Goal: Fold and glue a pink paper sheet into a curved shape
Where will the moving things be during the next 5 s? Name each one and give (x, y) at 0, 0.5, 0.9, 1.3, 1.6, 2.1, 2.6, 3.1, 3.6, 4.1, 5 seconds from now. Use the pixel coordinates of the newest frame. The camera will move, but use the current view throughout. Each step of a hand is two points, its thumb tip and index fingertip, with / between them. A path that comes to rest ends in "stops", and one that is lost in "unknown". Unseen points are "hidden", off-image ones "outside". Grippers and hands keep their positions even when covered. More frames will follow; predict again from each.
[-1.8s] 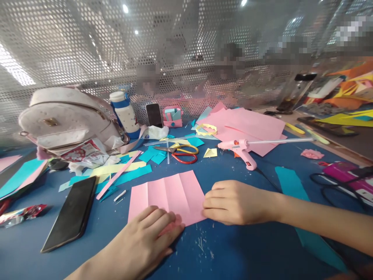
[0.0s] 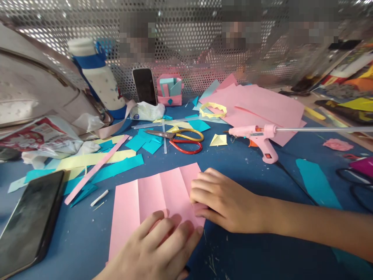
creased pink paper sheet: (159, 210) (160, 212) (162, 208) (163, 208) (162, 209) (163, 205) (160, 216) (203, 276) outside (199, 258) (198, 244)
left hand: (194, 261)/(198, 231) (191, 268)/(203, 231) (189, 266)/(204, 231) (190, 267)/(204, 230) (192, 268)/(199, 220) (189, 272)/(199, 226) (177, 261)/(200, 230) outside (159, 237)/(170, 278) (175, 229)/(193, 216) (173, 224)/(191, 207)
right hand: (193, 213)/(199, 208) (197, 192)/(199, 190) (222, 222)/(212, 217) (224, 206)/(216, 200) (221, 240)/(206, 224) (225, 202)/(215, 201) (229, 210)/(218, 202) (255, 200)/(237, 153) (200, 212)/(214, 202) (202, 187)/(201, 191) (204, 204)/(198, 203)

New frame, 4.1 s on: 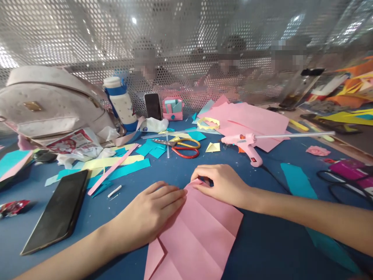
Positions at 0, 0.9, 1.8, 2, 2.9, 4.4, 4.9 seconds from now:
creased pink paper sheet: (192, 232) (192, 220) (194, 217) (194, 217) (181, 196) (179, 181) (177, 184)
left hand: (174, 209)/(188, 201) (173, 206)/(187, 195) (169, 205)/(188, 194) (169, 206)/(189, 193) (165, 177)/(165, 183) (144, 159)/(156, 158) (142, 160)/(154, 167)
right hand: (196, 180)/(195, 184) (197, 192)/(193, 192) (202, 193)/(195, 195) (202, 193)/(193, 195) (199, 163)/(203, 168) (209, 153)/(203, 163) (210, 156)/(214, 170)

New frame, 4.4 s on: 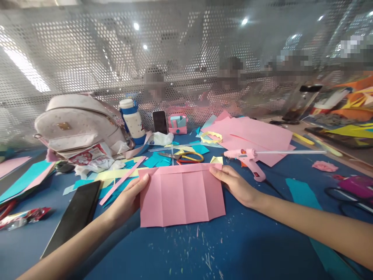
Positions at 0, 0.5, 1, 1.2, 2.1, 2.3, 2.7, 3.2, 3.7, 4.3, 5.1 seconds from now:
creased pink paper sheet: (182, 194) (181, 197) (156, 218) (157, 225) (170, 252) (172, 241) (174, 233) (175, 232) (174, 232) (174, 233) (174, 238)
left hand: (152, 173)/(162, 171) (150, 174)/(161, 180) (141, 171)/(143, 178) (147, 177)/(150, 176) (185, 223)/(190, 223) (182, 232)/(195, 222) (183, 244)/(197, 225) (185, 241)/(198, 224) (186, 238)/(198, 224) (184, 230)/(199, 221) (183, 233)/(198, 224)
right hand: (210, 168)/(205, 177) (211, 171)/(215, 184) (206, 218)/(235, 230) (234, 273)/(241, 276) (195, 212)/(192, 209) (193, 210)/(196, 210) (191, 208)/(194, 208) (191, 209)/(194, 208) (192, 205)/(193, 204) (212, 226)/(200, 224) (212, 223)/(200, 213)

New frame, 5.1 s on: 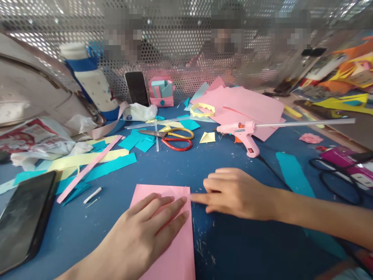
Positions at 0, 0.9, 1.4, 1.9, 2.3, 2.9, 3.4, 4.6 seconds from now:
creased pink paper sheet: (160, 235) (160, 240) (159, 242) (158, 241) (159, 235) (157, 245) (155, 268) (151, 246)
left hand: (172, 228)/(189, 213) (171, 230)/(188, 215) (169, 229)/(188, 215) (161, 228)/(188, 217) (148, 232)/(190, 226) (180, 264)/(195, 244) outside outside/(195, 267)
right hand: (207, 211)/(191, 199) outside unknown

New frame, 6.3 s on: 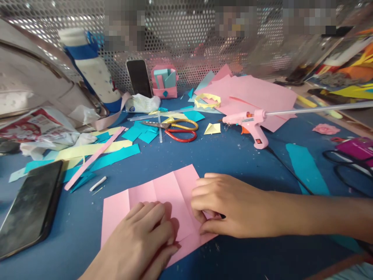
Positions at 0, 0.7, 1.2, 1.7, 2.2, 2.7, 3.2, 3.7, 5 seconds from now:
creased pink paper sheet: (156, 221) (155, 220) (156, 220) (153, 220) (154, 218) (155, 219) (153, 221) (161, 209) (182, 218)
left hand: (177, 237)/(173, 241) (172, 230)/(177, 227) (181, 236)/(195, 231) (183, 242)/(193, 240) (189, 232)/(198, 232) (184, 243)/(203, 233) (187, 247)/(202, 234) (194, 268)/(206, 240) (171, 197)/(190, 178)
right hand: (202, 233)/(211, 221) (201, 228)/(207, 223) (219, 248)/(208, 231) (190, 224)/(199, 215) (187, 211)/(193, 196) (223, 252)/(206, 230) (225, 203)/(208, 193) (176, 167)/(163, 168) (197, 166)/(197, 169)

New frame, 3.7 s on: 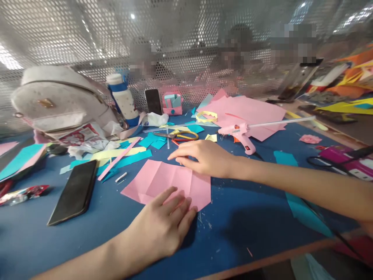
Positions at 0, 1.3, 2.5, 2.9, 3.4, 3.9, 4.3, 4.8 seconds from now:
creased pink paper sheet: (168, 187) (183, 201) (186, 197) (185, 200) (180, 174) (180, 183) (188, 204) (194, 199)
left hand: (189, 221)/(199, 209) (175, 185)/(190, 172) (170, 185)/(157, 184) (168, 192)/(155, 186) (167, 166)/(163, 163) (167, 168)/(168, 164) (177, 188)/(195, 177) (188, 205)/(195, 183)
right hand: (178, 158)/(170, 161) (195, 164)/(196, 167) (195, 171)/(199, 166) (195, 173)/(205, 170) (196, 150)/(202, 153) (194, 159)/(206, 161) (194, 178)/(204, 181) (202, 178)/(200, 181)

